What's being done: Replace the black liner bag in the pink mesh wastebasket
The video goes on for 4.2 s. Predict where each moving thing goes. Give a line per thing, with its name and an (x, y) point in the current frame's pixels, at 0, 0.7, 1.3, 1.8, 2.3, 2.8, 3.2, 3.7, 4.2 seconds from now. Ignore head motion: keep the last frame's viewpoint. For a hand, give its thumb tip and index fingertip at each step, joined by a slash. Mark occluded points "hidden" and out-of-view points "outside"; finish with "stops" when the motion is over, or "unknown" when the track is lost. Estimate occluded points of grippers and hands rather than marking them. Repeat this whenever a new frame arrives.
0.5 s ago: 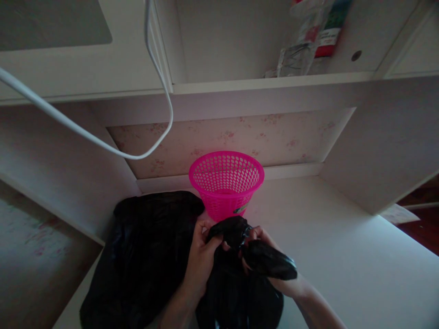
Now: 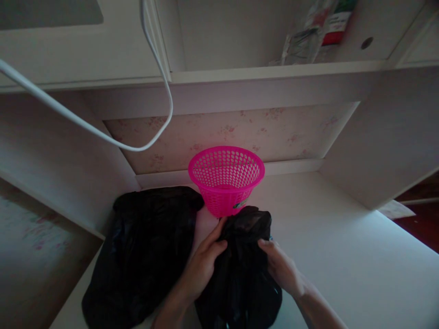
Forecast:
black plastic trash bag: (241, 274) (240, 285) (246, 280) (245, 282) (243, 288) (238, 287) (243, 288) (246, 285) (245, 277)
left hand: (227, 239)/(229, 219) (251, 275)/(247, 260) (244, 277)/(240, 267) (239, 259)/(239, 248) (235, 261)/(230, 253) (232, 278)/(236, 264) (236, 271)/(246, 270) (230, 266)/(242, 263) (222, 301)/(229, 308)
right hand: (255, 238)/(235, 239) (238, 251)/(232, 256) (239, 227)/(239, 240) (257, 232)/(249, 236) (264, 248)/(256, 243) (253, 269)/(230, 243) (243, 242)/(246, 254) (250, 251)/(240, 238) (262, 215)/(262, 215)

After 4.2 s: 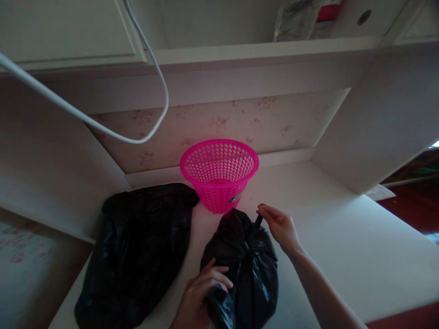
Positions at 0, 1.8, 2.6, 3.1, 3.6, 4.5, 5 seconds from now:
black plastic trash bag: (244, 270) hidden (321, 213) stops
black plastic trash bag: (137, 253) (137, 253) (137, 253) (131, 263) (157, 273) (195, 265) (228, 268)
left hand: (221, 295)/(229, 301) (240, 272)/(241, 278) (204, 265)/(207, 263) (174, 284)/(189, 260) outside/(213, 318) (183, 284)/(181, 268) (188, 279)/(186, 267)

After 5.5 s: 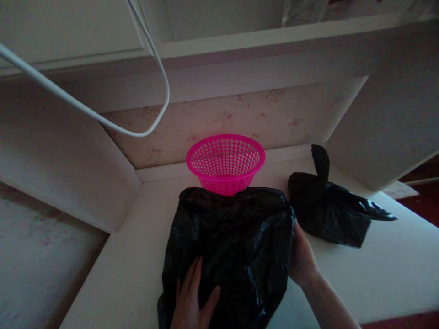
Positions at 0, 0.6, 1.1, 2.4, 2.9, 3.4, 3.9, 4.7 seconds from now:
black plastic trash bag: (230, 256) (228, 245) (233, 248) (210, 243) (218, 273) (242, 253) (255, 239) (290, 254)
left hand: (210, 286)/(200, 260) (211, 260)/(208, 242) (196, 259)/(190, 252) (121, 225)/(113, 209) (120, 223)/(117, 214) (130, 212)/(127, 209) (173, 222)/(179, 225) (189, 226)/(197, 213)
right hand: (285, 218)/(267, 226) (231, 313)/(219, 301) (272, 258)/(268, 258) (329, 213)/(313, 167) (281, 216)/(263, 174) (285, 185)/(280, 189) (287, 199)/(275, 176) (333, 201)/(304, 178)

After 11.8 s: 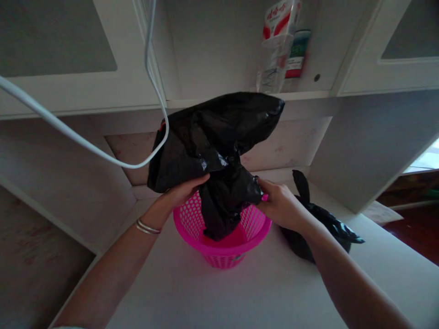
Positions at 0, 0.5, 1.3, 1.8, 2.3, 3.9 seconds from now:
black plastic trash bag: (219, 160) (214, 179) (204, 211) (215, 208) (212, 206) (226, 224)
right hand: (248, 197)/(240, 189) (263, 161)/(266, 152) (235, 196)/(232, 191) (266, 186)/(282, 198) (238, 236)/(220, 211) (250, 183)/(244, 184)

